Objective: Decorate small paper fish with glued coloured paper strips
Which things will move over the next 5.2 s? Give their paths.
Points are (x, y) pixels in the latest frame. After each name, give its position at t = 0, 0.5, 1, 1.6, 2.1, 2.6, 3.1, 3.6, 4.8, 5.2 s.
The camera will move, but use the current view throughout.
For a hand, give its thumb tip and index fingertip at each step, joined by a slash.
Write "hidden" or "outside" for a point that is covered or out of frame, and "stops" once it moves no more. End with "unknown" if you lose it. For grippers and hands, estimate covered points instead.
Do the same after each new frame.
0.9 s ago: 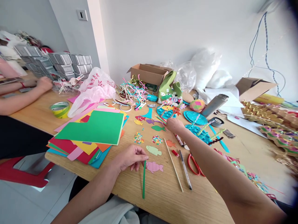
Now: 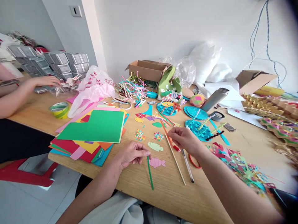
green paper strip: (150, 172) (147, 172) (147, 172) (149, 175) (151, 170) (156, 173) (174, 179) (164, 195) stops
orange paper strip: (167, 135) (158, 173) (156, 176) (170, 141) hidden hidden hidden hidden hidden hidden
pink paper fish: (157, 162) (157, 162) (157, 162) (157, 162) (157, 162) (157, 162) (157, 162) (160, 170) stops
left hand: (152, 153)/(150, 158) (151, 154)/(150, 158) (151, 154)/(149, 158) (152, 155)/(148, 158) (152, 150)/(149, 155) (150, 149)/(149, 155) (145, 165)/(152, 161) (147, 186)/(154, 174) stops
right hand: (167, 133)/(169, 138) (158, 170)/(159, 180) (156, 172)/(156, 181) (170, 143)/(170, 148) (162, 136)/(162, 143) (149, 167)/(156, 175) (170, 171)/(170, 180) (159, 183)/(163, 203) (155, 185)/(160, 199) (155, 184)/(159, 198)

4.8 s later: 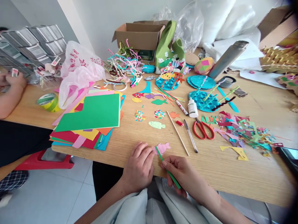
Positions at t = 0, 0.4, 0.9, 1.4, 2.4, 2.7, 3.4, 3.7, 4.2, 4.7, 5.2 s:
green paper strip: (167, 168) (166, 167) (165, 167) (166, 169) (167, 171) (167, 171) (165, 172) (165, 173) (167, 191) (176, 219) (160, 156)
pink paper fish: (162, 149) (161, 148) (161, 148) (161, 148) (162, 148) (162, 148) (162, 149) (163, 153) (161, 166) (165, 186) (160, 142)
left hand: (151, 162)/(157, 151) (151, 162)/(156, 151) (148, 161)/(155, 147) (145, 161)/(155, 147) (150, 162)/(160, 150) (151, 161)/(160, 152) (151, 162)/(161, 154) (146, 163)/(160, 151) (155, 184)/(160, 191) (162, 195)/(159, 192) (158, 154)/(158, 154)
right hand: (159, 161)/(164, 171) (158, 160)/(163, 171) (158, 161)/(163, 171) (159, 161)/(161, 169) (159, 161)/(162, 169) (158, 161)/(163, 170) (161, 172)/(163, 181) (161, 174)/(164, 181) (164, 195)/(166, 201) outside (163, 162)/(160, 156)

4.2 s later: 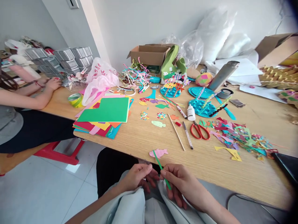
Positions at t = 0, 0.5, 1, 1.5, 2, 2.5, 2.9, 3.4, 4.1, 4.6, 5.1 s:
green paper strip: (162, 169) (167, 191) (157, 136) (155, 126) (174, 116) (166, 109) (158, 103) (155, 103) (157, 104) stops
pink paper fish: (159, 153) (160, 166) (158, 127) (158, 120) (162, 109) (154, 104) (147, 101) (145, 101) (147, 103) stops
red-handled scissors: (198, 129) (198, 129) (198, 129) (198, 129) (195, 129) (201, 130) (177, 107) (156, 124) stops
left hand: (152, 163)/(157, 175) (157, 171)/(156, 173) (155, 133)/(156, 136) (160, 128)/(160, 129) (166, 115)/(165, 115) (158, 109)/(158, 110) (151, 106)/(150, 107) (150, 106)/(149, 107) (151, 107)/(151, 108) stops
right hand: (159, 170)/(161, 180) (167, 196)/(173, 207) (158, 138)/(157, 139) (158, 128)/(160, 131) (198, 125)/(199, 128) (199, 130)/(201, 133) (174, 109)/(175, 109) (150, 122)/(153, 126) stops

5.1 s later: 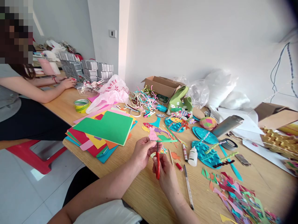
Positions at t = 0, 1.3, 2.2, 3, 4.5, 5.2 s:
green paper strip: (164, 141) (163, 142) hidden (167, 165) (183, 154) (166, 153)
pink paper fish: (153, 135) (152, 135) (144, 129) (159, 141) (166, 148) (164, 145)
red-handled scissors: (158, 162) (158, 165) (150, 187) stops
left hand: (158, 142)/(157, 141) (157, 143)/(156, 141) (147, 135)/(147, 132) (159, 151)/(162, 148) (166, 151)/(162, 153) (163, 148)/(162, 148)
right hand: (153, 157)/(154, 162) (154, 158)/(155, 167) (153, 192)/(152, 192) (167, 156)/(168, 158) (183, 150)/(184, 153) (166, 154)/(165, 155)

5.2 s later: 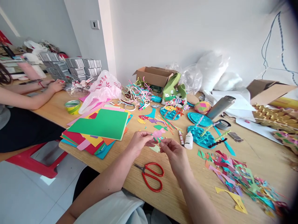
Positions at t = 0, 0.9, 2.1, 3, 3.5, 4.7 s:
right hand: (160, 142)/(160, 143) (161, 141)/(166, 139) (159, 142)/(165, 139) (158, 142)/(164, 140) (158, 142)/(164, 140) (159, 141)/(162, 141)

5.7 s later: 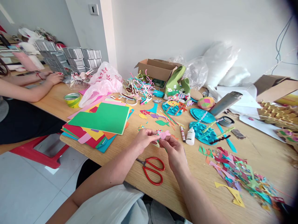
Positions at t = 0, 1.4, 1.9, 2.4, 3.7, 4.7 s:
green paper strip: (158, 134) (148, 127) (146, 124) (150, 125) (152, 128) (152, 128)
pink paper fish: (163, 134) (147, 122) (144, 118) (147, 121) (150, 123) (150, 123)
red-handled scissors: (151, 168) (150, 169) (154, 154) (157, 147) stops
left hand: (163, 137)/(162, 137) (150, 124)/(147, 125) (146, 121)/(144, 123) (151, 125)/(149, 126) (154, 127)/(152, 129) (154, 128)/(151, 129)
right hand: (160, 138)/(160, 141) (152, 168)/(153, 166) (152, 154)/(154, 153) (152, 143)/(156, 149) (153, 141)/(157, 148) (151, 142)/(157, 147)

